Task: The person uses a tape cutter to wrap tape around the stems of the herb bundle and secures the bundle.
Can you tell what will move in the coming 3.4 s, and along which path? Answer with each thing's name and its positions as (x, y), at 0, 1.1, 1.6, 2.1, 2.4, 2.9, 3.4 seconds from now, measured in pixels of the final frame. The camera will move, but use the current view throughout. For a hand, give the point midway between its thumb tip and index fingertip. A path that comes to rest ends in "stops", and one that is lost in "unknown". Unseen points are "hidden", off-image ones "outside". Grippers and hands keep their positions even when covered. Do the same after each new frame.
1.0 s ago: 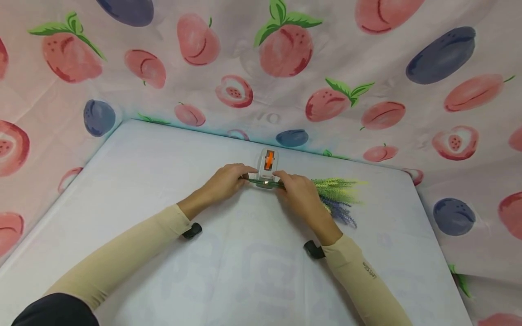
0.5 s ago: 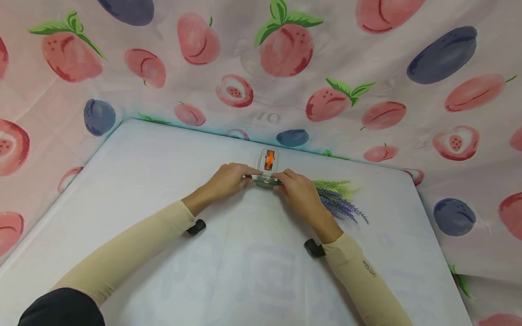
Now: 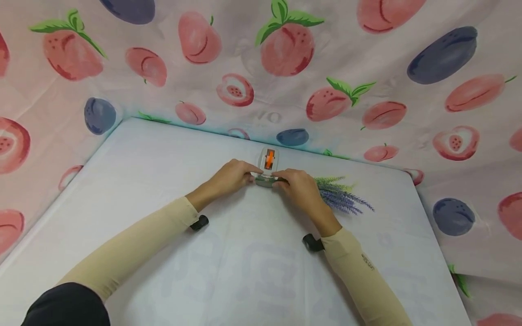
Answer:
bundle of purple and green herb sprigs: (317, 190) (318, 189) (318, 189) (318, 190) (317, 189) (317, 193) (305, 197)
left hand: (260, 176) (260, 175) (259, 175) (260, 175) (260, 175) (255, 174) (243, 176)
right hand: (274, 180) (274, 179) (274, 180) (274, 180) (273, 180) (274, 185) (278, 191)

